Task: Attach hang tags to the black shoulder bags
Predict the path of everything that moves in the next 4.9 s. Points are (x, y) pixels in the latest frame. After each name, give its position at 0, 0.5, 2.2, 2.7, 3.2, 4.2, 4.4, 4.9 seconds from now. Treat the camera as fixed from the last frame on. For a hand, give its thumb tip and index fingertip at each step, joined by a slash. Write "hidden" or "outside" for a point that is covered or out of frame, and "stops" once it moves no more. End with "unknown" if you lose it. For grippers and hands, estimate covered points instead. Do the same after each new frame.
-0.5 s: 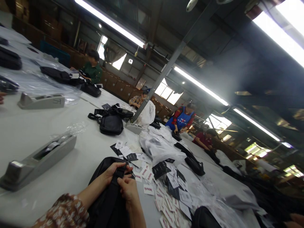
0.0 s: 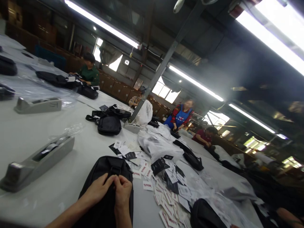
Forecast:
black shoulder bag: (105, 193) (107, 200) hidden hidden (101, 181) (99, 198) (96, 206) (85, 198)
right hand: (115, 175)/(114, 183) (133, 195)/(131, 192) (127, 159)/(130, 156) (131, 164)/(130, 163) (147, 181)/(142, 179) (141, 197)/(137, 199) (144, 193)/(140, 196) (108, 187)/(107, 190)

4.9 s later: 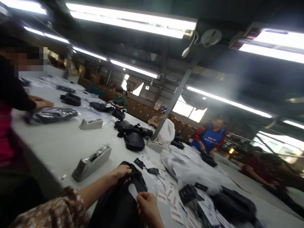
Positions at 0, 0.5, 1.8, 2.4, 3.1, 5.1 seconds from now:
black shoulder bag: (121, 199) (128, 176) (121, 198) (121, 194) (122, 192) hidden
white serrated paper strip: (133, 191) (126, 168) (126, 172) (125, 173) (123, 174) (128, 178)
left hand: (149, 183)/(150, 189) (132, 173)/(130, 178) (125, 172)/(125, 176) (123, 171)/(125, 174) (123, 169)/(123, 173) unknown
right hand: (138, 196)/(137, 199) (128, 175)/(131, 180) (128, 172)/(127, 173) (126, 173)/(125, 178) (127, 173)/(123, 172) outside/(181, 223)

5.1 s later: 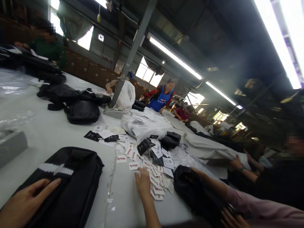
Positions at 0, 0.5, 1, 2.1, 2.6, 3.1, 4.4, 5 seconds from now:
black shoulder bag: hidden hidden (61, 187) (50, 196) (51, 179) (36, 187) (56, 185) (59, 177)
right hand: (138, 172)/(137, 169) (132, 168)/(132, 172) (141, 153)/(141, 148) (70, 154)/(67, 156) unknown

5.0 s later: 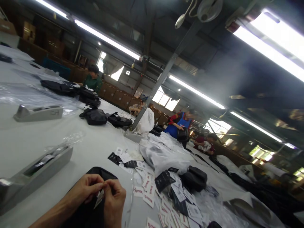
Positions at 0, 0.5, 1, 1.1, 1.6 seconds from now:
black shoulder bag: (90, 203) (78, 210) (99, 178) stops
white hang tag with red logo: (99, 198) (101, 185) hidden hidden hidden
black and white hang tag bundle: (128, 160) (128, 160) (124, 153) (124, 154) (134, 147)
left hand: (105, 182)/(101, 188) (94, 167)/(97, 178) (99, 155)/(99, 161) (101, 156)/(99, 163) (101, 155)/(100, 159)
right hand: (106, 182)/(102, 185) (102, 195)/(108, 180) (128, 148)/(128, 152) (127, 146)/(126, 149) (144, 138)/(144, 139)

